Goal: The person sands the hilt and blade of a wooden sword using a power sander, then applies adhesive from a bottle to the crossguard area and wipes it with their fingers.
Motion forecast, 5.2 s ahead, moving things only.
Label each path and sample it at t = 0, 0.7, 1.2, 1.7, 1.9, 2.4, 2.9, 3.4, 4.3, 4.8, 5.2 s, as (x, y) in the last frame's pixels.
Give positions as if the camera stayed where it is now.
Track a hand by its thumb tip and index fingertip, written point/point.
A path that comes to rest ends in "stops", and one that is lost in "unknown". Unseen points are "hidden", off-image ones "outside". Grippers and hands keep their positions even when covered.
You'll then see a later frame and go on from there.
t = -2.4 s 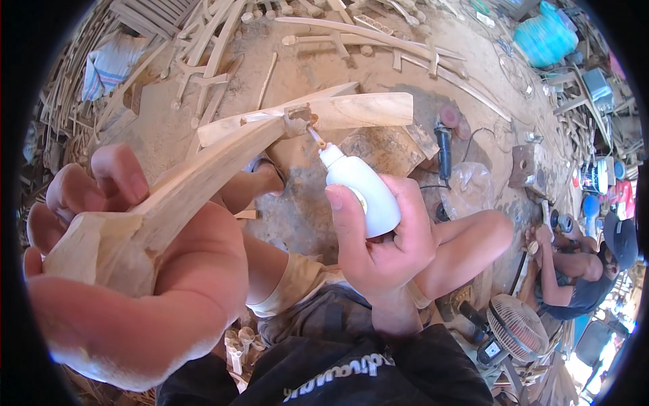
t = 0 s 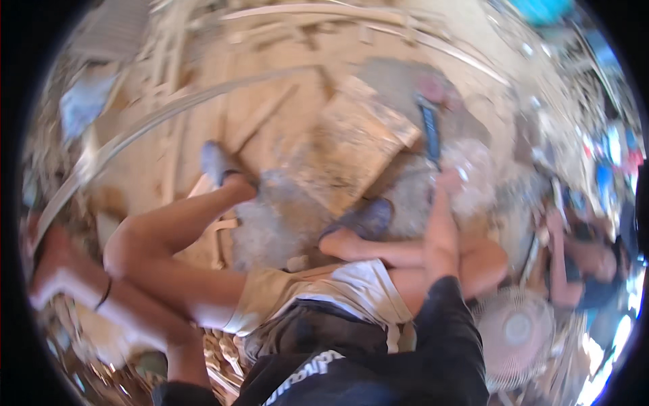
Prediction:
wooden sword: (142, 128) (55, 261) (87, 219) (127, 121) (145, 95) (85, 151) (89, 146) (93, 178) (139, 224) (140, 224) (137, 201)
angle grinder with sanding disc: (429, 130) (429, 130) (429, 130) (429, 130) (429, 117) (446, 103) (443, 331) outside (218, 194) (220, 195) (230, 191)
right hand: (443, 170)/(446, 174) (167, 183)/(150, 155) (137, 203)/(96, 147) (431, 127)/(444, 126) (424, 138)/(437, 137) (444, 105)/(441, 106) (479, 167)/(481, 147) (374, 61)/(435, 42) (223, 180)/(233, 88) (230, 172)/(244, 76) (244, 168)/(282, 59)

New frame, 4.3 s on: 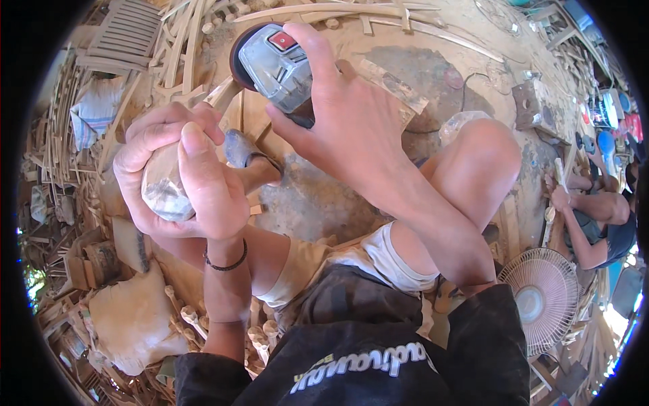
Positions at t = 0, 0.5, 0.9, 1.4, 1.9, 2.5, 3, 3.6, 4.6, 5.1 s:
wooden sword: (225, 93) (237, 80) (234, 70) (227, 71) (234, 65) (232, 64) (211, 62) (229, 80) (221, 75) (223, 73)
angle grinder with sanding disc: (294, 89) (303, 80) (317, 71) (316, 73) (306, 77) (337, 51) (331, 53) (281, 81) (284, 82) (290, 80)
left hand: (188, 132)/(166, 122) (183, 132)/(158, 125) (164, 121)/(139, 115) (144, 128)/(128, 125) (149, 125)/(143, 115) (143, 131)/(128, 107) (148, 91)/(103, 94) (164, 123)/(131, 138) (138, 118)/(118, 146) (148, 116)/(114, 150)
right hand: (278, 111)/(297, 32) (287, 100)/(311, 21) (297, 100)/(330, 18) (305, 103)/(332, 20) (300, 107)/(318, 27) (326, 79)/(359, 8) (303, 76)/outside (275, 115)/(292, 36) (278, 113)/(282, 35) (287, 112)/(298, 33)

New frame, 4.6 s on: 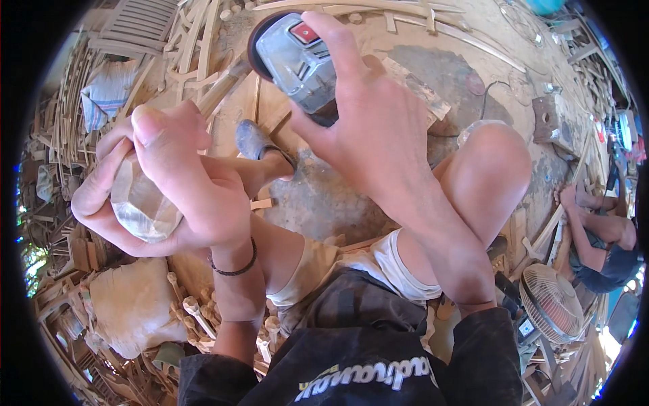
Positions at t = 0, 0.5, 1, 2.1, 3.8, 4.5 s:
wooden sword: (239, 67) (242, 65) (248, 72) (320, 149) (371, 160) (361, 159)
angle grinder with sanding disc: (309, 79) (316, 77) (338, 61) (503, 174) (425, 163) (465, 138)
left hand: (142, 114)/(119, 146) (153, 112)/(115, 149) (188, 126)/(147, 153) (348, 275)/(341, 245) (349, 199)/(344, 197) (316, 209)/(311, 213)
right hand: (299, 111)/(309, 27) (309, 111)/(327, 26) (321, 89)/(350, 11) (513, 136)/(531, 125) (410, 170)/(425, 131) (445, 127)/(466, 108)

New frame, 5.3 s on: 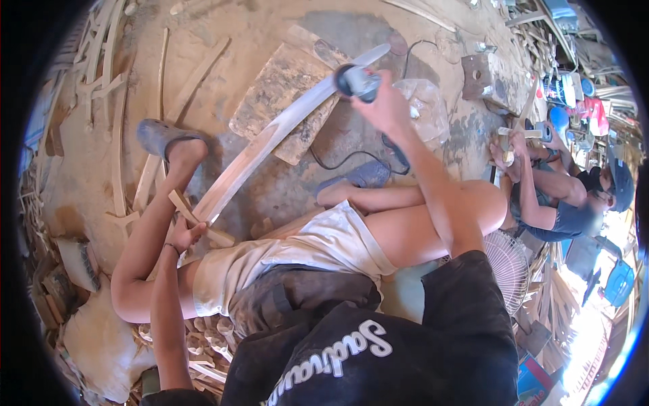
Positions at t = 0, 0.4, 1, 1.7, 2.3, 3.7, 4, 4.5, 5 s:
wooden sword: (258, 149) (251, 147) (280, 137) (272, 141) (263, 146) (254, 148) (245, 151) (257, 143) (265, 127)
angle grinder with sanding disc: (370, 101) (420, 93) (281, 176) (389, 101) (351, 105) (352, 93) (417, 92) (330, 125) (247, 176)
left hand: (208, 224)/(201, 223) (206, 211)/(200, 198) (232, 202)/(226, 201) (224, 201)/(220, 202) (221, 208)/(214, 207) (209, 212)/(205, 211) (213, 210)/(206, 207) (234, 191)/(223, 187) (230, 182)/(223, 174)
right hand: (354, 99)/(378, 76) (400, 62)/(429, 53) (283, 189)/(280, 148) (364, 82)/(393, 64) (340, 117)/(360, 88) (340, 104)/(366, 80) (395, 70)/(424, 62) (300, 123)/(311, 76) (250, 193)/(237, 151)

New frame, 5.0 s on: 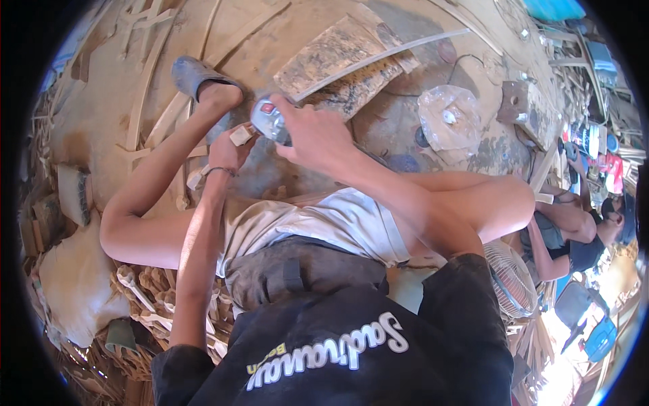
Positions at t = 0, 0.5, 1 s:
wooden sword: (306, 92) (305, 91) (292, 101)
angle grinder with sanding disc: (282, 128) (280, 125) (342, 100)
right hand: (280, 147)/(279, 100) (279, 148)/(280, 101) (337, 115)/(352, 80)

